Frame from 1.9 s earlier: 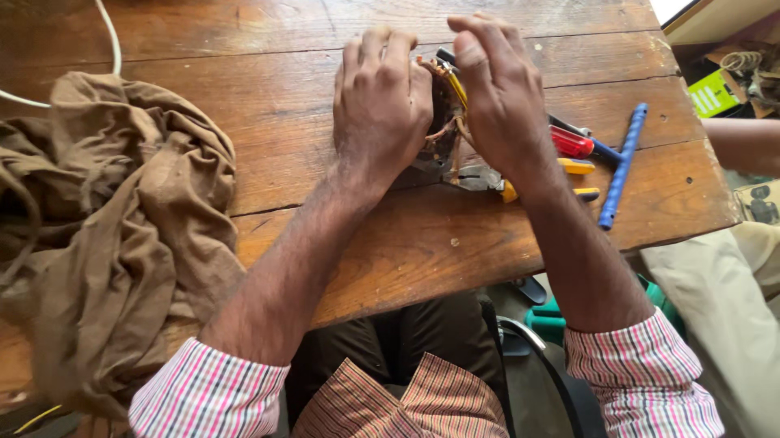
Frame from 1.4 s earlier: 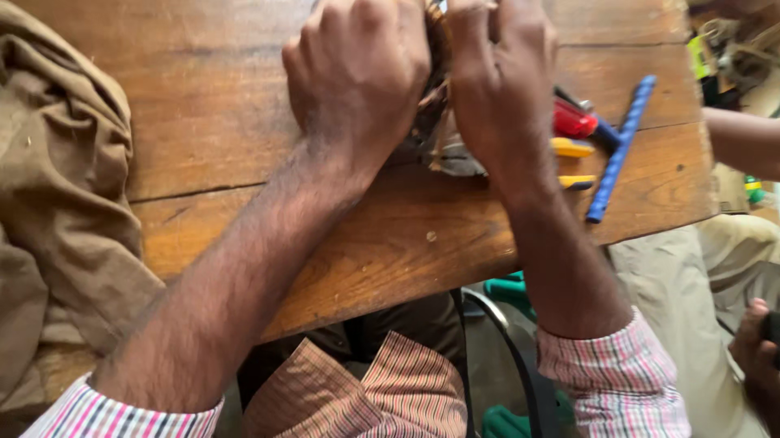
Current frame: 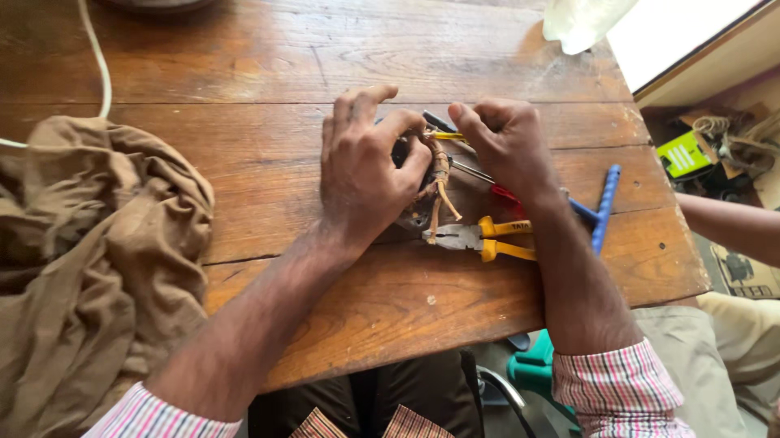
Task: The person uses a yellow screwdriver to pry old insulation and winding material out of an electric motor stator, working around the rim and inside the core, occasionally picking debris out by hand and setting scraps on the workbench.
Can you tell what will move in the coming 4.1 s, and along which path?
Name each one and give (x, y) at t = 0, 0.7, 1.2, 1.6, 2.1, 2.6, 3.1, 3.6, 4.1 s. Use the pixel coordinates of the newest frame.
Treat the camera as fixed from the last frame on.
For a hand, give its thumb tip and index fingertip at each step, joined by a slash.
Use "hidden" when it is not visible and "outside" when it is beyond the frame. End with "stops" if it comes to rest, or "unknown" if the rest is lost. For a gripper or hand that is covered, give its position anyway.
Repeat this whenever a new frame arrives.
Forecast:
motor stator with copper windings: (414, 164) (404, 168) (399, 170) (397, 165) (392, 163) (384, 200) (393, 202) (402, 213) (410, 215)
yellow screwdriver: (453, 135) (463, 130) (448, 134) (450, 130) (421, 128) (436, 163) (480, 140) (446, 142) (442, 162)
left hand: (422, 138)/(418, 127) (416, 136)/(405, 130) (404, 157)/(392, 158) (401, 155)/(387, 149) (430, 169)/(376, 88) (405, 256)/(411, 90) (404, 282)/(416, 63) (409, 285)/(414, 116) (437, 284)/(407, 102)
right hand: (453, 104)/(463, 132) (461, 99)/(464, 118) (458, 104)/(463, 159) (456, 95)/(464, 151) (426, 104)/(449, 152) (430, 111)/(443, 150) (490, 29)/(482, 26) outside (337, 29)/(353, 3)

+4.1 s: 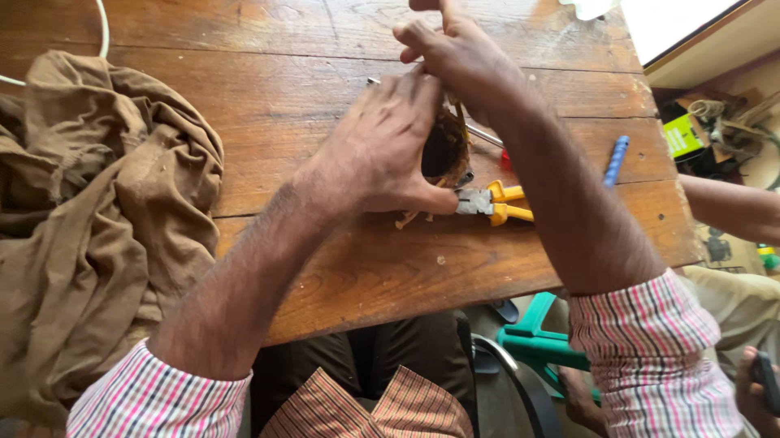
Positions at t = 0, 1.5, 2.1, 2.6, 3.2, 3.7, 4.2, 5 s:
motor stator with copper windings: (436, 152) (433, 143) (423, 137) (416, 153) (419, 136) (435, 134) (438, 130) (445, 136)
yellow screwdriver: (459, 116) (477, 195) (456, 112) (398, 134) (471, 157) (526, 134) stops
left hand: (452, 202)/(439, 71) (458, 187)/(411, 96) (448, 182)/(400, 89) (455, 188)/(421, 85) (449, 165)/(424, 77) (450, 115)/(441, 113) (442, 120)/(427, 120) (459, 141)/(444, 136)
right hand: (393, 18)/outside (501, 227)/(499, 175) (476, 81)/(475, 64) (375, 108)/(387, 101) (475, 117)/(476, 103) (499, 84)/(513, 53) (482, 117)/(479, 99) (479, 127)/(481, 113)

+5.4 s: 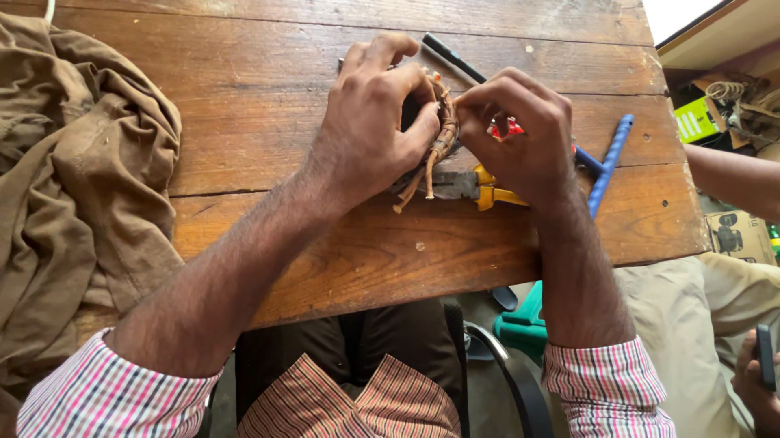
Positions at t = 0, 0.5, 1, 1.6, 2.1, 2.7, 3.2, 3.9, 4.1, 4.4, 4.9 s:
motor stator with copper windings: (419, 124) (422, 129) (418, 128) (403, 120) (399, 114) (401, 113) (400, 111) (398, 107) (399, 105) (397, 106) (403, 101)
left hand: (429, 109)/(418, 102) (429, 106)/(422, 104) (425, 125)/(417, 120) (405, 115)/(395, 113) (411, 111)/(408, 104) (423, 111)/(399, 109) (405, 103)/(398, 101) (414, 98)/(398, 96) (417, 102)/(401, 96) (409, 101)/(392, 101) (411, 96)/(396, 92)
right hand: (464, 109)/(464, 99) (468, 108)/(467, 101) (471, 107)/(467, 101) (446, 108)/(445, 99) (451, 104)/(440, 88) (450, 99)/(448, 90) (450, 103)/(442, 84) (449, 79)/(450, 71) (449, 90)/(435, 67) (447, 88)/(438, 85) (461, 64)/(452, 69)

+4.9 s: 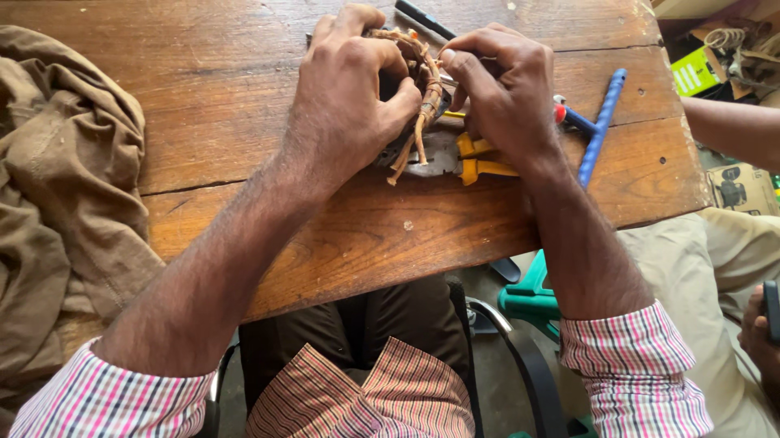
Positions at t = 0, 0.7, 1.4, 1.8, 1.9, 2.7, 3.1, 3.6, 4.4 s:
motor stator with copper windings: (400, 90) (401, 86) (402, 87) (399, 82) (398, 78) (394, 80) (396, 82) (396, 86) (380, 81)
small tan insulation scrap: (439, 60) (519, 36) (605, 11) stops
left hand: (407, 84)/(392, 82) (384, 80)/(388, 51) (402, 80)/(401, 48) (404, 78)/(401, 60) (404, 74)/(400, 53) (400, 48)/(382, 41) (392, 54)/(372, 51) (394, 53)/(382, 44) (393, 50)/(373, 45)
right hand: (451, 50)/(443, 55) (554, 13)/outside (491, 23)/outside (427, 53)/(427, 28) (415, 46)/(419, 25) (417, 0)/(416, 15) (427, 29)/(418, 27) (419, 33)/(413, 32) (404, 29)/(396, 21)

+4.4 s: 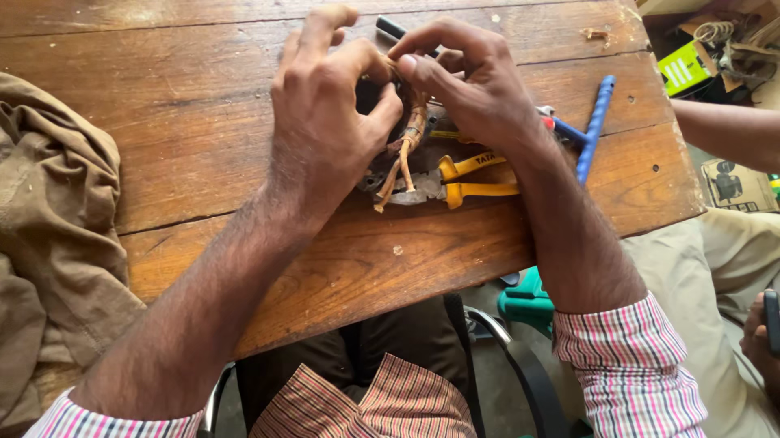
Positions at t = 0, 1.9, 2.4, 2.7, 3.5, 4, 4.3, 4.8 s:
motor stator with copper windings: (384, 116) hidden hidden (308, 141) (335, 136) (342, 138) stops

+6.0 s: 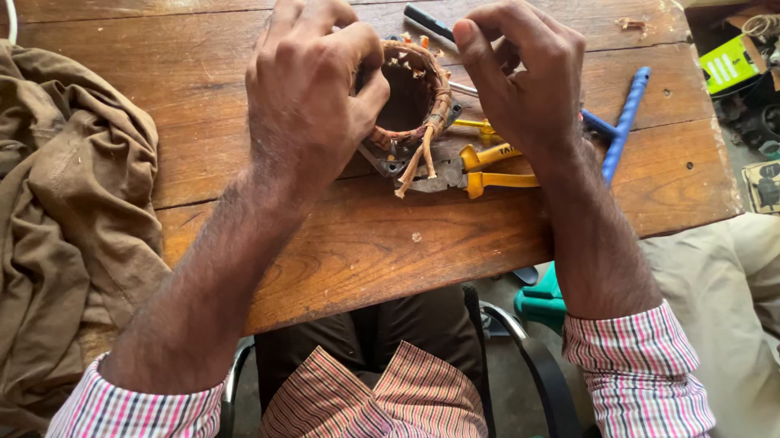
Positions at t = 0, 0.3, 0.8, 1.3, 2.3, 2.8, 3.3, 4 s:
motor stator with copper windings: (402, 102) (401, 102) (406, 105) (385, 106) (415, 107) (371, 72) (313, 63) (313, 59)
left hand: (379, 70)/(367, 64) (376, 73)/(364, 68) (371, 60)/(362, 62) (385, 76)/(373, 59) (452, 164)/(418, 106) (361, 47)/(348, 72) outside/(251, 33) outside/(259, 11)
right hand: (466, 29)/(471, 37) (461, 27)/(466, 35) (448, 32)/(455, 34) (465, 25)/(465, 29) (464, 35)/(466, 34) (469, 32)/(476, 36) (481, 40)/(473, 36) (482, 37)/(474, 29)

